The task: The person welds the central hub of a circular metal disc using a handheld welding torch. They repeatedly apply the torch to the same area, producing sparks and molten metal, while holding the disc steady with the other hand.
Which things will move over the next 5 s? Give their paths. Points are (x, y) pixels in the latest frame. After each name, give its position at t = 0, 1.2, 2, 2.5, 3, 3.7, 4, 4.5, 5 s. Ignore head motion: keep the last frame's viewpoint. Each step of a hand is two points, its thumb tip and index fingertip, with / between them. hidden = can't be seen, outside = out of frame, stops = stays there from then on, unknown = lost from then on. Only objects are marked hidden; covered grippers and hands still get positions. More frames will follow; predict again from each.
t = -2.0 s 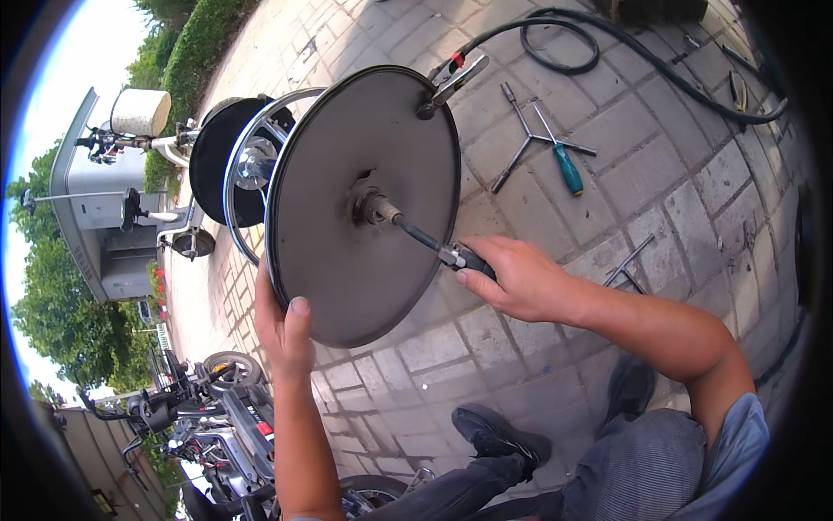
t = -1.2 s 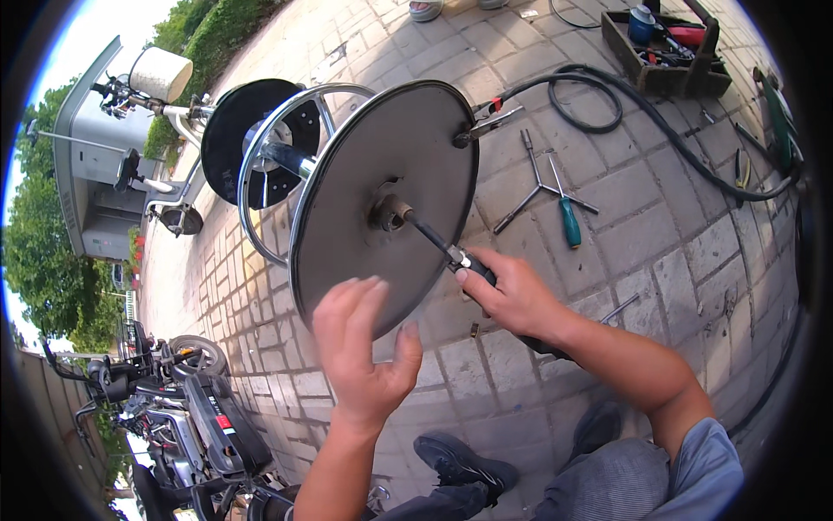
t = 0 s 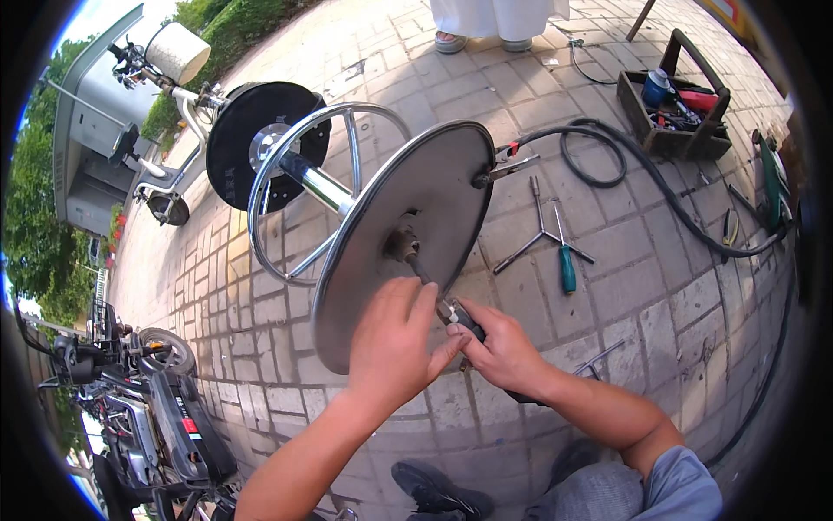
welding torch with black handle: (446, 309) (428, 311) (432, 317) (423, 319) (428, 320) (429, 326) stops
left hand: (455, 326)/(438, 292) (355, 219)/(366, 196) (340, 292)/(333, 253) (419, 291)/(406, 299) (431, 312)/(418, 306) (431, 321)/(419, 309) stops
right hand: (456, 329)/(458, 299) (435, 338)/(447, 309) (435, 347)/(453, 318) (418, 343)/(440, 315) stops

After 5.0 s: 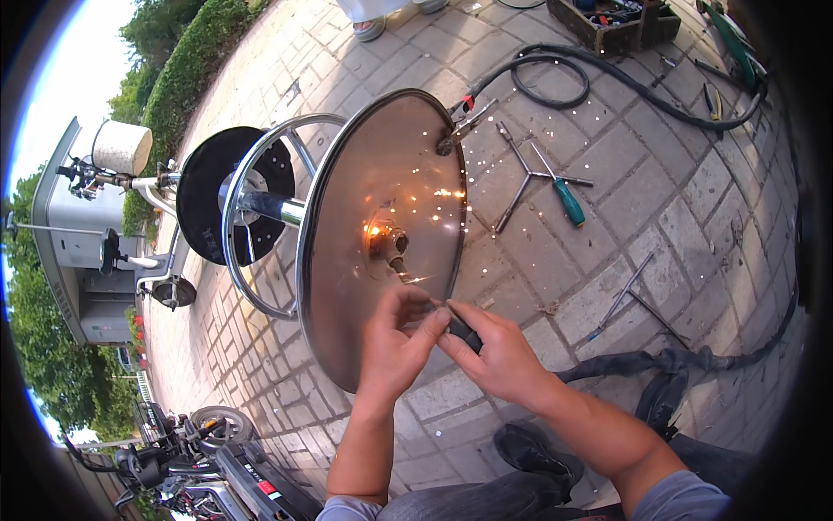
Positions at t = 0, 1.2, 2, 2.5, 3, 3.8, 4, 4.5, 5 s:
left hand: (444, 311)/(426, 297) (446, 319)/(432, 302) (444, 316)/(431, 289) (451, 321)/(435, 294) (449, 317)/(434, 292) (450, 327)/(444, 302) (440, 322)/(433, 296) (442, 326)/(440, 303) (446, 330)/(445, 304)
right hand: (440, 342)/(453, 303) (448, 345)/(459, 306) (450, 328)/(450, 297) (455, 335)/(454, 301) (453, 331)/(457, 299) (456, 338)/(461, 304) (458, 329)/(458, 307) stops

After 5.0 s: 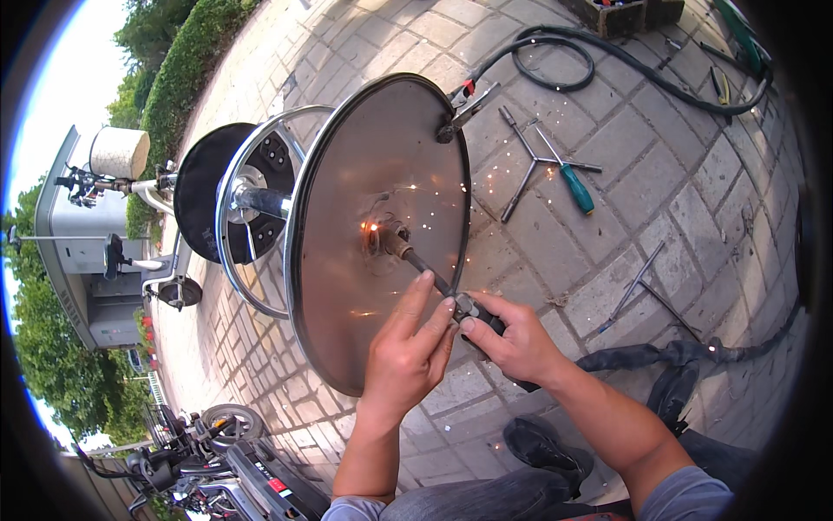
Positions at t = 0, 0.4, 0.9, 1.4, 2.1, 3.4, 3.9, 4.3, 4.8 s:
welding torch with black handle: (453, 297) (452, 297) (453, 296) (458, 327) (472, 332) (507, 385) (503, 383) (502, 327) (463, 306)
left hand: (451, 328)/(450, 301) (450, 326)/(447, 299) (449, 328)/(447, 299) (492, 341)/(486, 312) (505, 337)/(504, 310) (555, 413)/(553, 363) (552, 411)/(545, 359) (495, 371)/(473, 325) (310, 224)/(272, 187)
right hand: (464, 324)/(462, 298) (463, 321)/(458, 300) (461, 322)/(461, 295) (625, 297)/(597, 239) (685, 259)/(600, 225) (688, 292)/(571, 232) (637, 289)/(564, 245) (501, 370)/(513, 317) (474, 335)/(483, 307)

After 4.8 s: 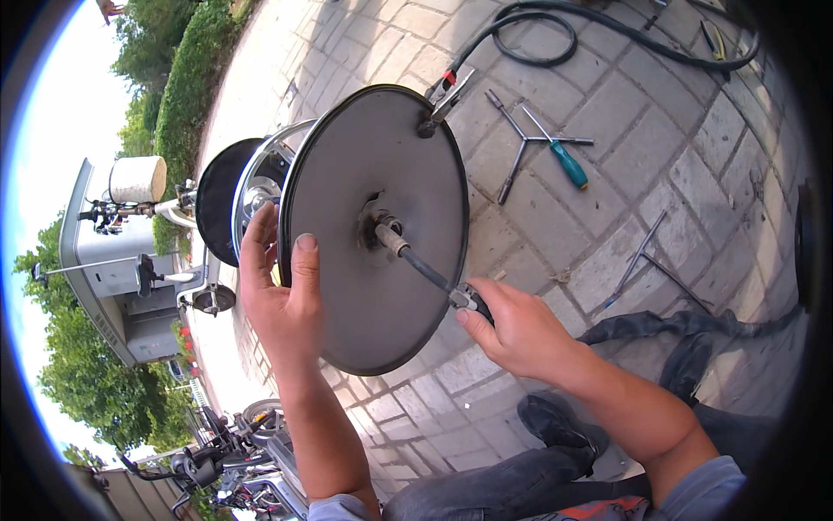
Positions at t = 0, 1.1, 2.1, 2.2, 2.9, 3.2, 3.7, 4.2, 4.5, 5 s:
welding torch with black handle: (452, 290) (443, 266) (444, 269) (442, 269) (440, 272) (456, 277) (442, 272) (443, 277) (449, 289) (441, 278)
right hand: (461, 316)/(473, 289) (448, 285)/(460, 265) (450, 291)/(461, 267) (448, 291)/(460, 267) (444, 295)/(454, 264) (460, 299)/(469, 273) (448, 294)/(456, 267) (449, 300)/(457, 268) (455, 313)/(462, 278) (448, 300)/(456, 266)

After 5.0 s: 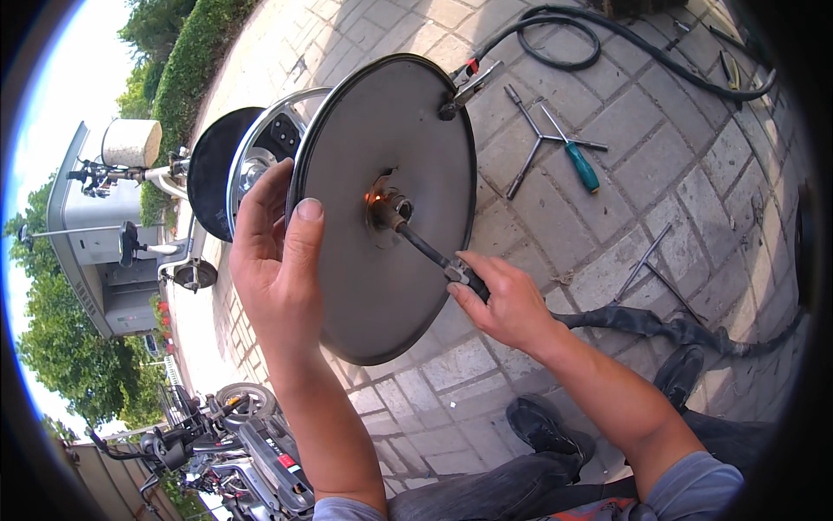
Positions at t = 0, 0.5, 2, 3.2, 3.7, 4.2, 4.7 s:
left hand: (308, 200)/(290, 164) (310, 201)/(287, 165) (304, 204)/(291, 171) (302, 200)/(291, 178) (301, 189)/(289, 171) (301, 182)/(289, 162) (308, 161)/(291, 142)

